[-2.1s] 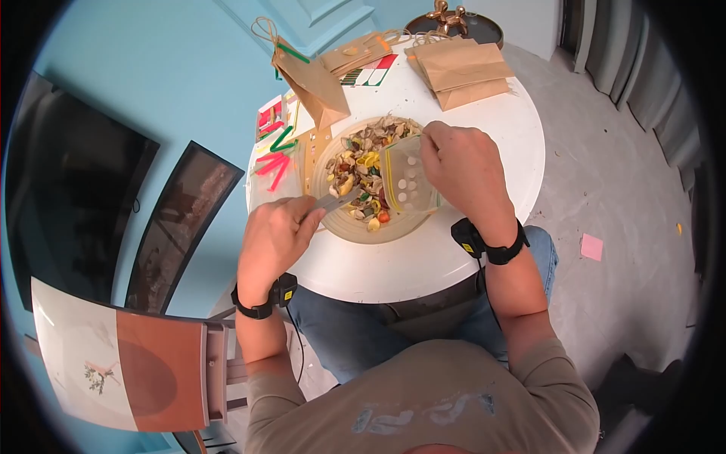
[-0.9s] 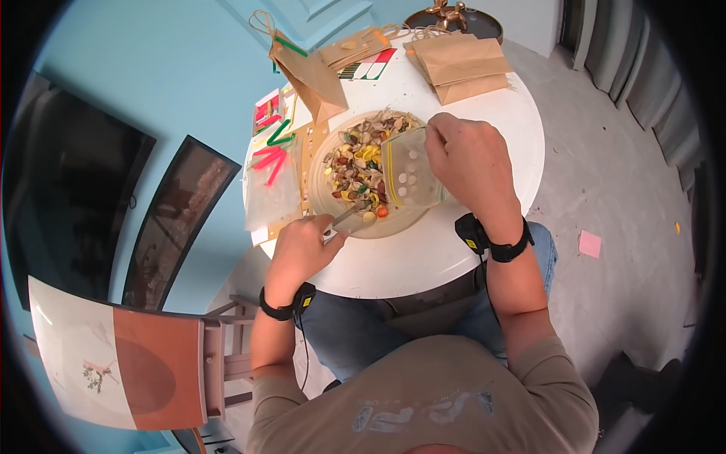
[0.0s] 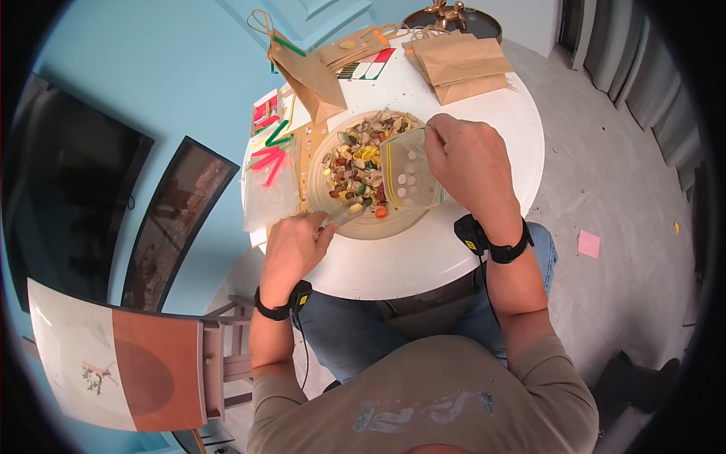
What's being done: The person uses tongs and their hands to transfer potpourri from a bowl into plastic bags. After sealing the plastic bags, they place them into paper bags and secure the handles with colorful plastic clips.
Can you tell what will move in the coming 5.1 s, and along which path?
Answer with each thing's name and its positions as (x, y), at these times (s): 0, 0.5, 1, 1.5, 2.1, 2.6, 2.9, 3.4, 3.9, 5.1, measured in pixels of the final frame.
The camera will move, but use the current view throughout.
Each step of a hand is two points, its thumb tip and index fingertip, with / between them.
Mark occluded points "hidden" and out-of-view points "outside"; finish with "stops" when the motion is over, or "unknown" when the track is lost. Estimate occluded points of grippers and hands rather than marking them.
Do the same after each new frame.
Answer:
small metal tongs: (339, 218) (381, 180) (325, 189) (333, 204) (337, 193) (352, 180) (389, 180) (312, 191) (315, 189) (350, 174)
left hand: (333, 226)/(321, 223) (371, 200)/(358, 184) (326, 202)/(312, 197) (332, 209)/(321, 203) (330, 202)/(323, 204) (337, 192)/(329, 190) (378, 193)/(368, 171) (312, 202)/(299, 199) (317, 196)/(308, 200) (339, 192)/(325, 182)

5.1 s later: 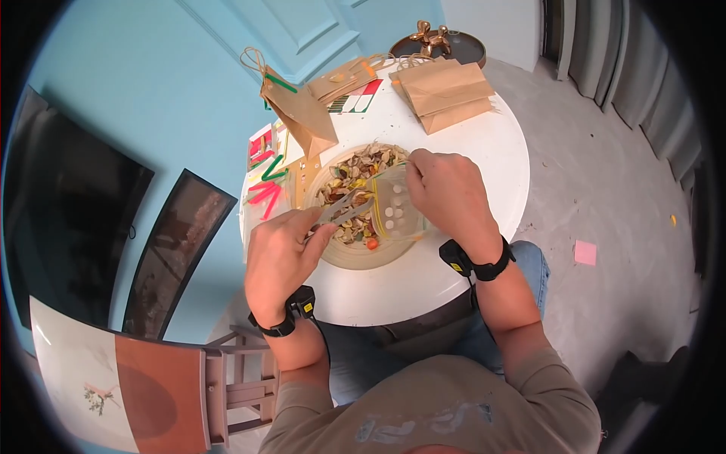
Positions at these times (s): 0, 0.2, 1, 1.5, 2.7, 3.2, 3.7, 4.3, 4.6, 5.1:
small metal tongs: (340, 210) (369, 211) (322, 229) (329, 225) (329, 224) (375, 215) (318, 226) (317, 240) (325, 236) (334, 234)
left hand: (331, 227)/(317, 219) (361, 227)/(351, 212) (325, 235)/(312, 230) (334, 228)/(321, 232) (321, 240)/(308, 229) (369, 231)/(357, 217) (317, 239)/(304, 229) (317, 249)/(305, 250) (325, 243)/(314, 244) (331, 239)/(320, 245)
right hand: (414, 167)/(420, 174) (415, 168)/(422, 174) (436, 154)/(439, 162) (425, 157)/(431, 167) (409, 168)/(416, 175) (410, 169)/(416, 175) (432, 155)/(435, 163) (417, 160)/(423, 170) stops

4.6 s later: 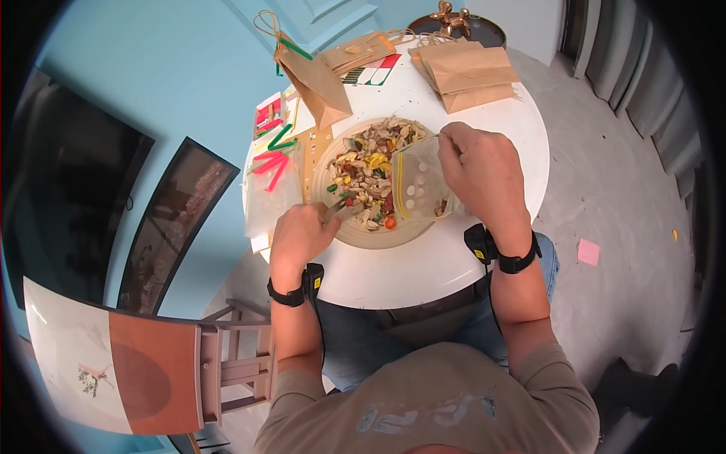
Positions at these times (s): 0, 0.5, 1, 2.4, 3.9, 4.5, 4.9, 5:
small metal tongs: (337, 211) (346, 209) (331, 196) (322, 179) (338, 187) (365, 193) stops
left hand: (336, 218)/(324, 219) (343, 214)/(331, 220) (324, 206)/(314, 203) (322, 190)/(309, 191) (334, 208)/(320, 192) (363, 205)/(349, 204) (355, 200)/(348, 201) (354, 201)/(346, 200)

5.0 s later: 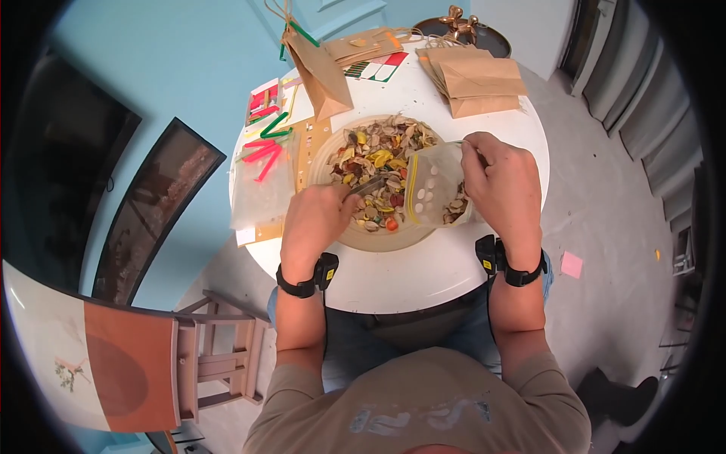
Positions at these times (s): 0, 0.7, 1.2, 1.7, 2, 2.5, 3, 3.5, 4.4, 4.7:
small metal tongs: (363, 190) (378, 179) (363, 182) (364, 178) (412, 191) (372, 220) (350, 202) (335, 206) (333, 204) (334, 198)
clear zip bag with yellow seal: (436, 186) (435, 184) (434, 184) (430, 186) (436, 184) (471, 167) (464, 170) (457, 174) (454, 175) (443, 181)
left hand: (355, 200)/(346, 198) (367, 189)/(354, 178) (351, 190)/(340, 188) (347, 193)/(339, 177) (403, 207)/(398, 184) (374, 238)/(365, 217) (351, 221)/(339, 200) (335, 221)/(323, 207) (331, 209)/(319, 211) (328, 207)/(317, 200)
right hand: (470, 147)/(469, 149) (468, 144)/(468, 147) (466, 145)/(466, 146) (455, 147)/(456, 155) (468, 145)/(468, 152) (510, 131)/(505, 134) (504, 131)/(501, 136) (495, 134)/(493, 138) (488, 136)/(486, 140) (473, 140)/(471, 146)

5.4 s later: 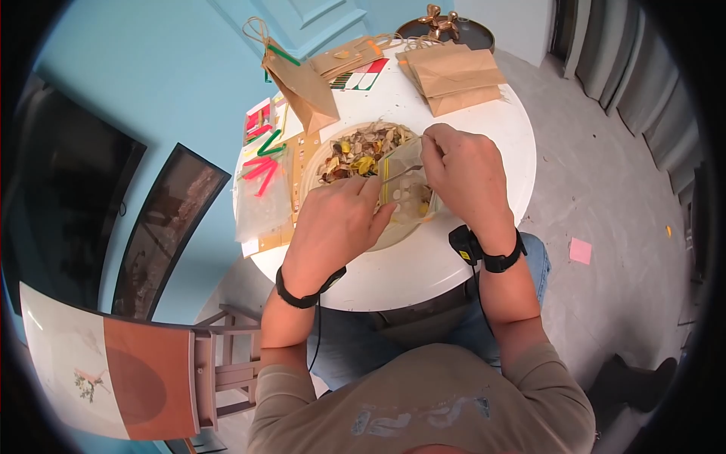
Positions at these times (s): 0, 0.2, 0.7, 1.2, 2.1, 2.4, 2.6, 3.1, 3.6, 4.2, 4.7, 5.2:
small metal tongs: (390, 184) (358, 193) (304, 205) (319, 200) (318, 205) (316, 198) (359, 198) (342, 183) (358, 193) (358, 189) (361, 190) (336, 183)
clear zip bag with yellow seal: (408, 182) (411, 181) (407, 183) (404, 182) (401, 183) (400, 184) (400, 184) (446, 159) (438, 160) (438, 163) (441, 165) (419, 176)
left hand: (384, 208)/(374, 191) (357, 212)/(347, 190) (302, 215)/(288, 220) (323, 207)/(306, 212) (316, 210)/(306, 217) (310, 210)/(299, 210) (351, 212)/(339, 206) (347, 201)/(332, 190) (367, 202)/(351, 196) (363, 200)/(347, 199) (356, 201)/(344, 204) (328, 200)/(315, 192)
right hand: (429, 139)/(435, 150) (435, 137)/(440, 148) (429, 140)/(434, 150) (425, 141)/(431, 150) (422, 142)/(428, 153) (419, 143)/(427, 154) (421, 143)/(427, 153) (483, 111)/(481, 111) (477, 111)/(477, 111) (472, 114)/(471, 116) (472, 116)/(471, 116) (442, 130)/(442, 136)

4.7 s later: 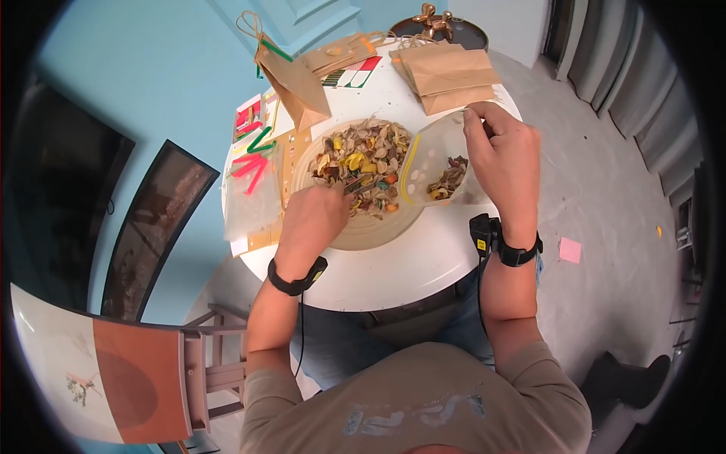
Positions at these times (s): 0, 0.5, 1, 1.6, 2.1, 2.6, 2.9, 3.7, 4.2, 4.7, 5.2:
small metal tongs: (354, 187) (330, 180) (361, 199) (308, 173) (314, 171) (306, 174) (312, 170) (335, 175) (320, 183) (316, 182) (310, 183)
clear zip bag with yellow seal: (437, 162) (415, 173) (410, 178) (424, 172) (418, 174) (416, 175) (408, 177) (411, 178) (398, 183) stops
left hand: (349, 198)/(336, 202) (321, 198)/(308, 189) (362, 218)/(350, 195) (300, 180)/(291, 189) (308, 176)/(302, 189) (298, 179)/(294, 188) (299, 180)/(296, 188) (327, 192)/(316, 178) (316, 192)/(303, 192) (310, 190)/(302, 193) (298, 200)/(290, 198)
right hand: (469, 114)/(468, 114) (439, 128)/(438, 134) (435, 134)/(437, 144) (454, 126)/(452, 131) (444, 127)/(444, 132) (440, 129)/(440, 134) (430, 133)/(431, 141) (434, 135)/(434, 141) (421, 139)/(420, 139) stops

